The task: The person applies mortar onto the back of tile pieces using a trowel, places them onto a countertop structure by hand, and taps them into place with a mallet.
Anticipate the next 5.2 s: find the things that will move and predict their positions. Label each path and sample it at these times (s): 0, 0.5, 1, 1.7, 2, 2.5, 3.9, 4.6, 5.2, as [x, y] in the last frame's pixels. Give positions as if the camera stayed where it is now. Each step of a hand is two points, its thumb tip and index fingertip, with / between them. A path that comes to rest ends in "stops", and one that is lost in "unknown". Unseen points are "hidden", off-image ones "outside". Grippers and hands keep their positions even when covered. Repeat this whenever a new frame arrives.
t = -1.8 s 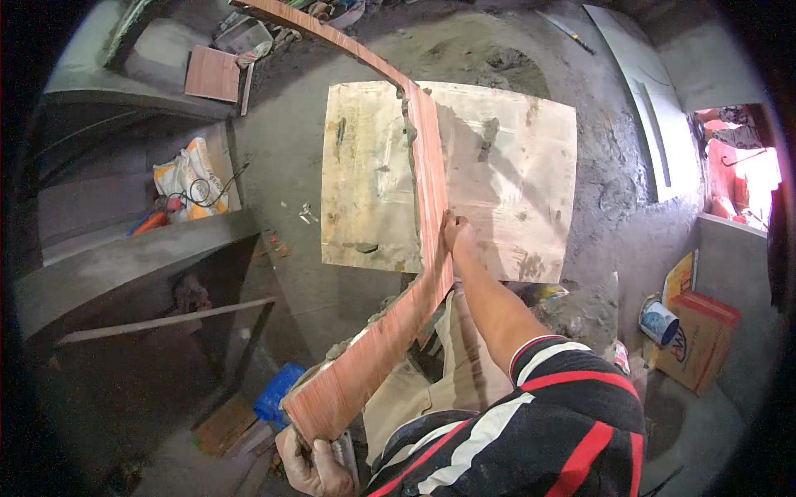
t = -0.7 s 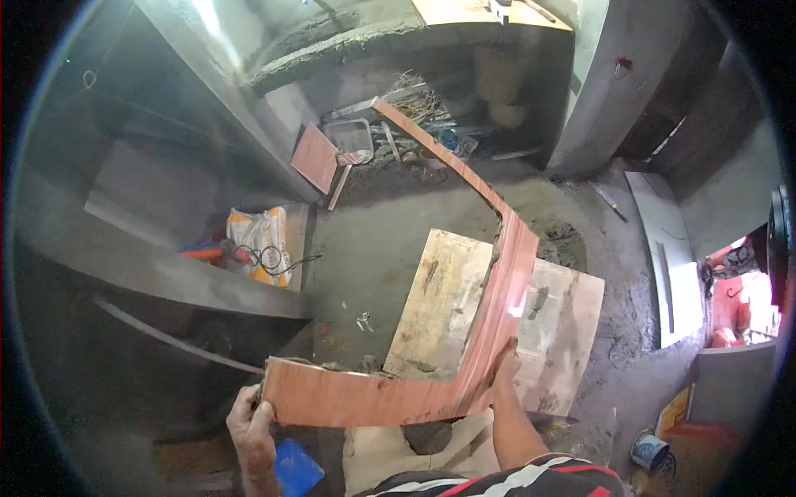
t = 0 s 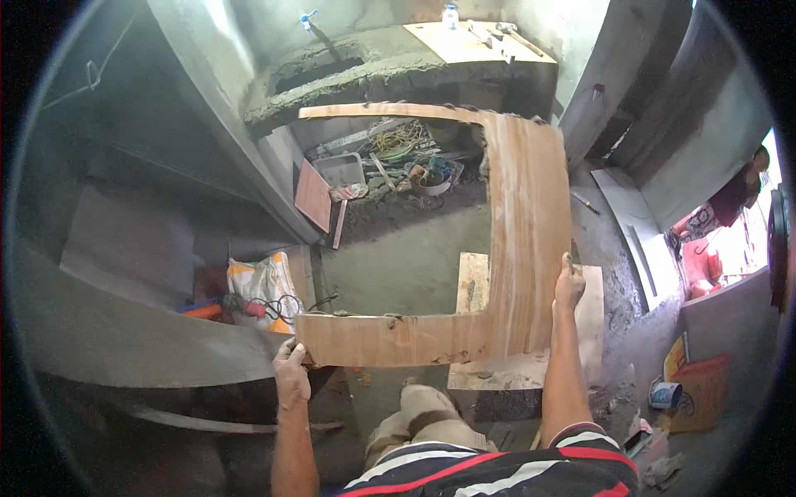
U-shaped wood-grain tile: [520, 224] [455, 135] [398, 69] [384, 50] [384, 48] [385, 51] [385, 41] [384, 50] [385, 51]
left hand: [301, 345]/[304, 338] [277, 263]/[279, 257] [260, 163]/[263, 162] [268, 114]/[272, 116] [274, 107]/[277, 109] [275, 108]/[277, 111] [305, 84]/[288, 80] [309, 85]/[290, 81] [309, 89]/[290, 84]
right hand: [568, 255]/[560, 274] [515, 154]/[520, 172] [451, 75]/[459, 89] [424, 51]/[436, 61] [424, 51]/[436, 60] [420, 52]/[433, 62] [411, 5]/[414, 17] [397, 17]/[408, 25] [402, 28]/[415, 31]

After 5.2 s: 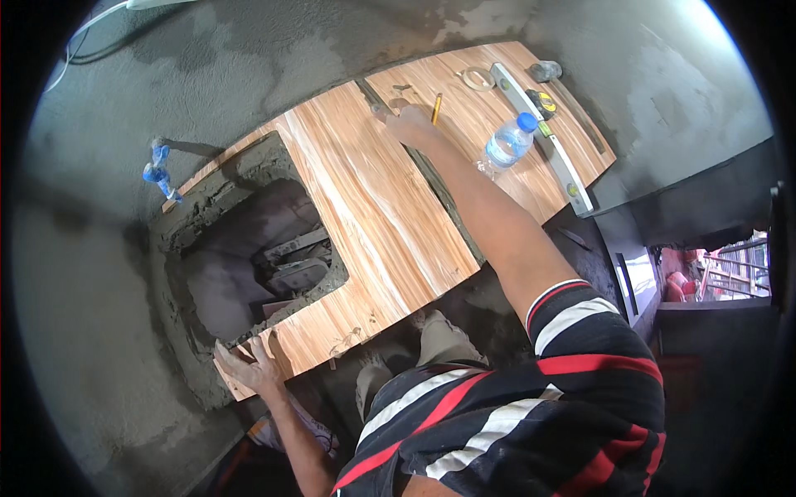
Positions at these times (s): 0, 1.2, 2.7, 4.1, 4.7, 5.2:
left hand: [253, 339]/[218, 341] [256, 334]/[221, 333] [250, 345]/[217, 348] [253, 344]/[221, 344] [260, 336]/[225, 336] [271, 272]/[257, 263]
right hand: [376, 113]/[398, 103] [452, 224]/[471, 206] [380, 77]/[383, 92] [397, 103]/[410, 110] [454, 193]/[462, 188] [479, 289]/[483, 297]

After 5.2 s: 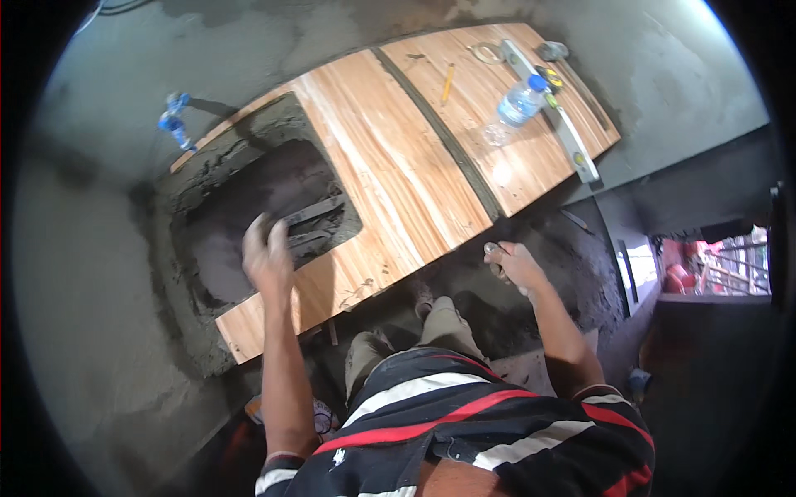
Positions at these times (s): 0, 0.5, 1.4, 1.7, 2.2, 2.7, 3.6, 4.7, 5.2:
left hand: [276, 226]/[262, 218] [325, 161]/[324, 165] [325, 159]/[324, 162] [326, 160]/[325, 163] [330, 162]/[327, 165] [331, 162]/[329, 164] [338, 156]/[336, 160] [332, 156]/[330, 161] [335, 162]/[333, 166]
right hand: [486, 248]/[489, 258] [460, 238]/[460, 246] [458, 245]/[466, 246] [457, 248]/[463, 248] [458, 246]/[465, 249] [461, 247]/[468, 249] [466, 241]/[471, 245] [462, 235]/[461, 241] [412, 144]/[423, 164]

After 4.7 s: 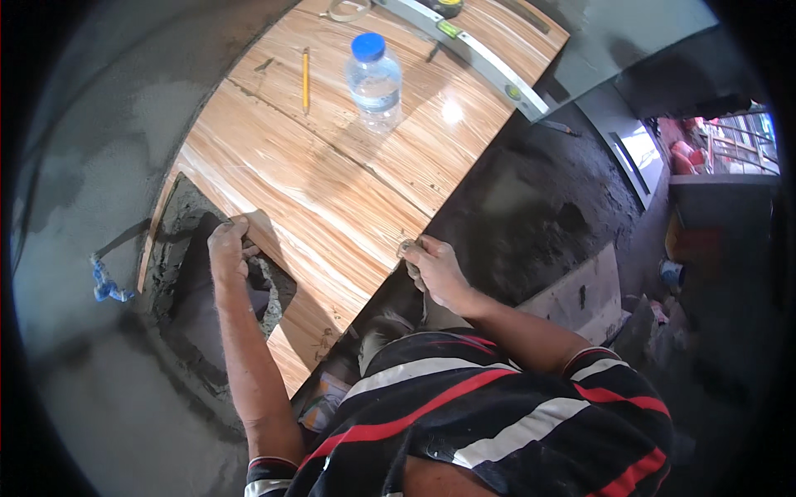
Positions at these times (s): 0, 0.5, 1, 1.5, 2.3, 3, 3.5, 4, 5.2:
rubber mallet with wooden handle: [510, 6] [510, 6] [510, 6] [510, 6] [510, 6] [510, 6] outside outside [230, 79]
left hand: [243, 218]/[246, 220] [249, 223]/[251, 224] [249, 221]/[253, 225] [253, 222]/[254, 227] [243, 219]/[247, 221] [245, 217]/[237, 221] [313, 158]/[277, 148] [317, 138]/[261, 146] [278, 143]/[273, 136]
right hand: [401, 249]/[403, 254] [280, 208]/[307, 214] [213, 131]/[237, 136] [219, 139]/[243, 143] [310, 208]/[341, 218] [463, 269]/[444, 271] [551, 32]/[555, 25] [501, 2]/outside [277, 113]/[276, 95]

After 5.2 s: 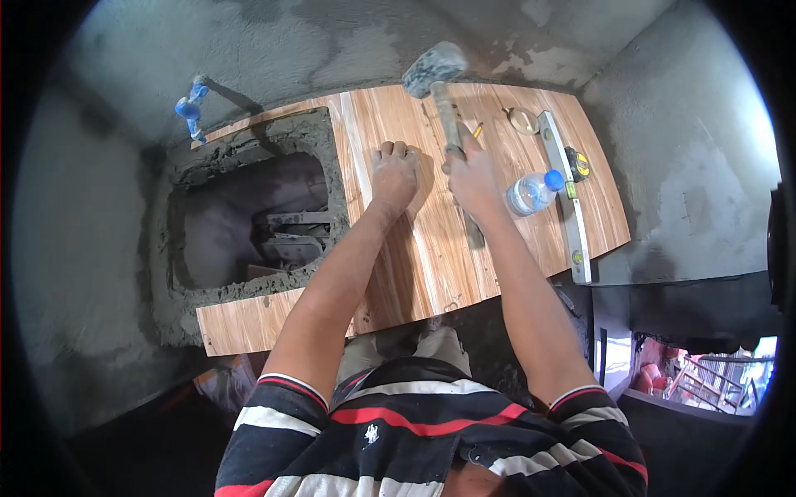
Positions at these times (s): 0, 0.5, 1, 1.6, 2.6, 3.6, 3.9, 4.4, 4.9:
rubber mallet with wooden handle: [443, 99] [402, 102] [401, 102] [515, 275] [483, 269] [473, 270] [474, 273] [479, 252] [445, 196]
left hand: [414, 165]/[412, 156] [412, 168]/[414, 152] [411, 168]/[410, 152] [413, 167]/[414, 159] [442, 218]/[452, 197] [441, 220]/[453, 197] [445, 220]/[453, 197] [433, 220]/[446, 200] [447, 269]/[445, 241]
right hand: [452, 153]/[455, 139] [415, 142]/[415, 145] [417, 140]/[417, 141] [501, 314]/[510, 311] [510, 316]/[512, 291] [506, 318]/[507, 290] [505, 318]/[506, 292] [505, 310]/[506, 284] [472, 255]/[474, 236]

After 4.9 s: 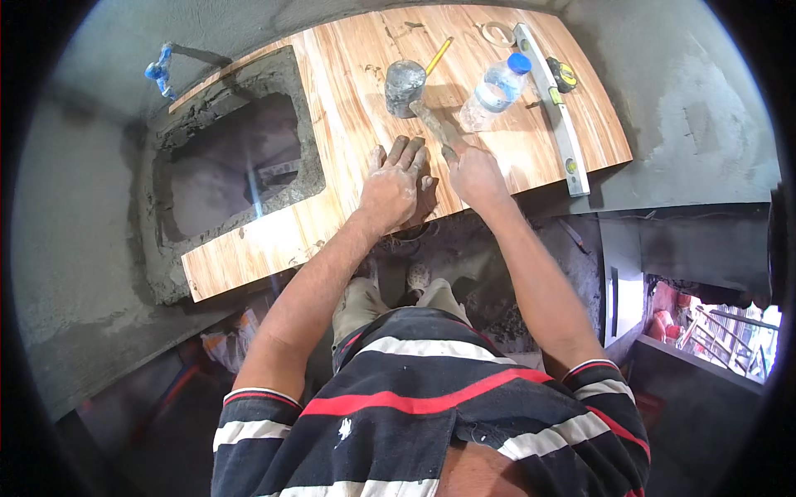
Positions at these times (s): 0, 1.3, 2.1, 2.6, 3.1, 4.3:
rubber mallet with wooden handle: [420, 111] [439, 94] [386, 19] [333, 27] [331, 27] [361, 25]
left hand: [424, 178]/[420, 149] [386, 39]/[381, 31] [400, 66]/[398, 49] [401, 78]/[400, 62] [404, 80]/[404, 67] [384, 80]/[377, 60]
right hand: [450, 161]/[452, 144] [453, 172]/[451, 160] [405, 48]/[410, 40] [371, 47]/[369, 39] [362, 50]/[365, 44] [381, 57]/[386, 53]

